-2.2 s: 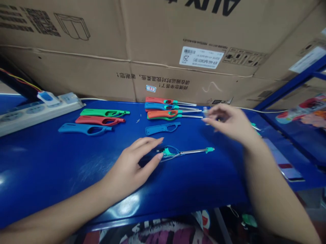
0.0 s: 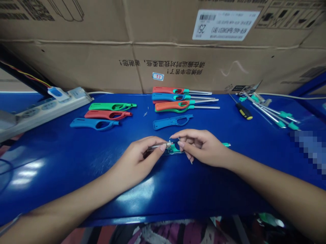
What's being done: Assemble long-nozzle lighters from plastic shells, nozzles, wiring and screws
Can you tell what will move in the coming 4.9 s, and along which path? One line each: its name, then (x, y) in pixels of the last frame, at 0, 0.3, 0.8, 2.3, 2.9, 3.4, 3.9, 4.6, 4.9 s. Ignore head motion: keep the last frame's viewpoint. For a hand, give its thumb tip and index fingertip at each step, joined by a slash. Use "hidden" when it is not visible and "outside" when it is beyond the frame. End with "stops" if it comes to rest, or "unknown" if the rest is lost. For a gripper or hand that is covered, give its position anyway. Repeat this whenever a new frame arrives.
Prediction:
right hand: (178, 145)/(170, 139) (179, 146)/(171, 143) (177, 149)/(176, 149) (178, 149)/(180, 155) (178, 143)/(179, 145) stops

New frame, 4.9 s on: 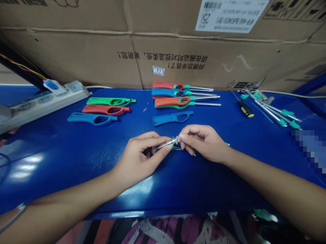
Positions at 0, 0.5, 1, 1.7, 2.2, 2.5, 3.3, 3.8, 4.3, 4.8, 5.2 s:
blue lighter body with metal nozzle: (177, 146) (176, 146) (176, 145) (175, 144) (174, 143) (173, 144) (170, 144) stops
clear lighter fuel tank: (165, 144) (163, 143) (164, 147) (158, 142) (156, 145) (157, 146) (155, 146) (156, 146) (156, 146) stops
left hand: (171, 146)/(175, 141) (169, 147)/(172, 142) (170, 151)/(175, 146) (162, 147)/(165, 142) (160, 148)/(164, 145) (160, 150)/(164, 147) (159, 149)/(163, 147) (159, 147)/(163, 148) (160, 147)/(162, 147) stops
right hand: (180, 136)/(180, 143) (178, 141)/(179, 144) (176, 145)/(180, 147) (180, 136)/(180, 140) (180, 135)/(179, 139) (183, 148)/(171, 144) (180, 164)/(164, 149) (180, 161)/(163, 150) (178, 160)/(165, 146) (180, 161)/(165, 150) (178, 152)/(166, 140)

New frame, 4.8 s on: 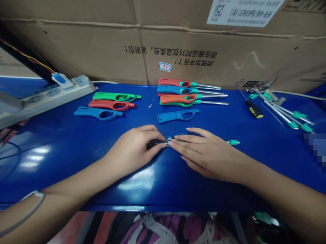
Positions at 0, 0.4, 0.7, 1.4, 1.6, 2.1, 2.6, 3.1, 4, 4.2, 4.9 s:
blue lighter body with metal nozzle: (173, 142) (174, 141) (173, 140) (179, 139) (181, 138) (182, 138) (183, 138) (185, 139) (184, 138) (181, 139) (180, 140)
clear lighter fuel tank: (159, 142) (160, 140) (160, 141) (163, 139) (166, 139) (167, 139) (166, 138) hidden hidden hidden hidden
blue plastic shell cover: (177, 116) (177, 116) (177, 116) (177, 116) (177, 116) (177, 116) (178, 116) (188, 114) (176, 135) (175, 137) (175, 138)
left hand: (164, 144)/(166, 143) (165, 144)/(167, 142) (164, 143)/(165, 142) (165, 143)/(169, 139) (169, 151)/(181, 145) (170, 153)/(182, 145) (168, 151)/(182, 144) (169, 150)/(181, 142) (170, 146)/(170, 131) (169, 147)/(168, 135) (166, 147)/(168, 136)
right hand: (184, 159)/(169, 147) (183, 150)/(171, 137) (184, 151)/(172, 140) (192, 143)/(191, 140) (191, 143)/(190, 143) (193, 141)/(191, 142) (196, 131)/(187, 127) (207, 120)/(205, 118) (188, 141)/(185, 128) (185, 143)/(182, 130) (184, 144)/(181, 130)

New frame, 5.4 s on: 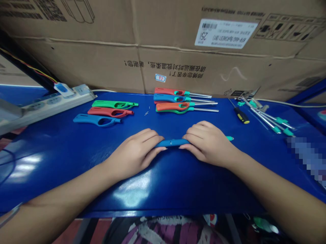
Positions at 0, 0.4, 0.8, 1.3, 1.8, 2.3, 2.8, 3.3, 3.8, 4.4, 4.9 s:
blue lighter body with metal nozzle: (176, 144) (178, 145) (177, 157) (179, 152) (177, 146) (171, 138) (165, 131) (172, 144) (172, 148) (172, 142) (179, 141)
blue plastic shell cover: (172, 142) (174, 143) (172, 156) (174, 151) (173, 146) (167, 138) (161, 131) (166, 144) (168, 147) (168, 143) (173, 141)
left hand: (163, 149)/(165, 142) (167, 152)/(171, 140) (172, 165)/(169, 152) (166, 161)/(172, 149) (164, 154)/(167, 146) (157, 144)/(160, 136) (152, 137)/(155, 129) (169, 153)/(162, 156) (160, 153)/(162, 146) (161, 149)/(164, 141) (161, 147)/(163, 135)
right hand: (181, 147)/(184, 142) (183, 145)/(185, 144) (182, 168)/(183, 155) (186, 155)/(188, 152) (183, 149)/(187, 147) (188, 139)/(187, 127) (196, 129)/(197, 126) (188, 142)/(188, 141) (185, 148)/(183, 146) (187, 142)/(182, 138) (196, 142)/(195, 137)

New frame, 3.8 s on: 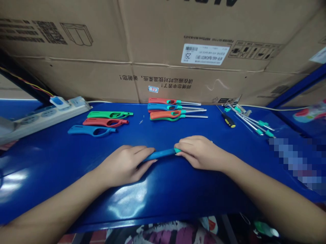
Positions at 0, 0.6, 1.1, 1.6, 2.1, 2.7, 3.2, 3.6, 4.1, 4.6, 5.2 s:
blue lighter body with metal nozzle: (166, 154) (166, 149) (172, 147) (172, 147) (175, 145) (171, 147) (177, 150) (182, 154) (179, 152) stops
blue plastic shell cover: (161, 154) (162, 150) (166, 147) (166, 146) (169, 145) (165, 147) (171, 150) (177, 153) stops
black and yellow screwdriver: (228, 119) (228, 119) (228, 119) (227, 114) (240, 102) (153, 120) (185, 116) (192, 123) (190, 131) (190, 130) (187, 130)
small metal screw: hidden hidden hidden hidden hidden hidden hidden (158, 136) (153, 150) (155, 146) (152, 145)
left hand: (154, 160)/(156, 153) (155, 155)/(158, 148) (155, 154)/(157, 143) (154, 152)/(154, 144) (156, 151)/(158, 142) (158, 154)/(160, 142) (161, 159)/(164, 145) (164, 158)/(164, 141) (161, 157)/(162, 151) (156, 143)/(160, 148) (155, 141)/(161, 143)
right hand: (177, 154)/(176, 152) (179, 148)/(175, 144) (188, 147)/(187, 143) (220, 118)/(230, 110) (234, 103)/(234, 100) (155, 122)/(150, 119) (177, 116)/(179, 112) (193, 114)/(194, 118) (193, 123)/(193, 127) (194, 122)/(194, 126) (191, 123)/(192, 127)

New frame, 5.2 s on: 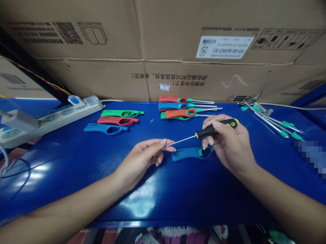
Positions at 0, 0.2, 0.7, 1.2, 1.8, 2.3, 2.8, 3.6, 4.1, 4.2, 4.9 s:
blue plastic shell cover: (190, 153) (190, 153) (190, 153) (191, 153) (186, 153) (183, 154) (186, 155) (183, 154) stops
black and yellow screwdriver: (209, 131) (211, 130) (215, 130) (217, 130) (209, 133) (184, 137) (192, 132) (192, 132) (189, 136) stops
small metal screw: (167, 145) (167, 145) (173, 148) (175, 152) (178, 163) (176, 164) (174, 170) (175, 160) hidden hidden hidden
left hand: (169, 141)/(175, 143) (168, 140)/(174, 140) (173, 152)/(176, 151) (175, 156)/(176, 155) (179, 166)/(179, 167) (179, 167)/(179, 166) (180, 170)/(181, 162) (177, 164)/(181, 149) (177, 164)/(181, 153) stops
right hand: (211, 122)/(212, 127) (213, 121)/(214, 127) (217, 119)/(217, 126) (218, 113)/(219, 123) (204, 132)/(208, 120) (173, 149)/(164, 118) (179, 146)/(189, 112) (180, 143)/(189, 113) (178, 146)/(187, 118) (179, 146)/(187, 118) (178, 147)/(184, 123)

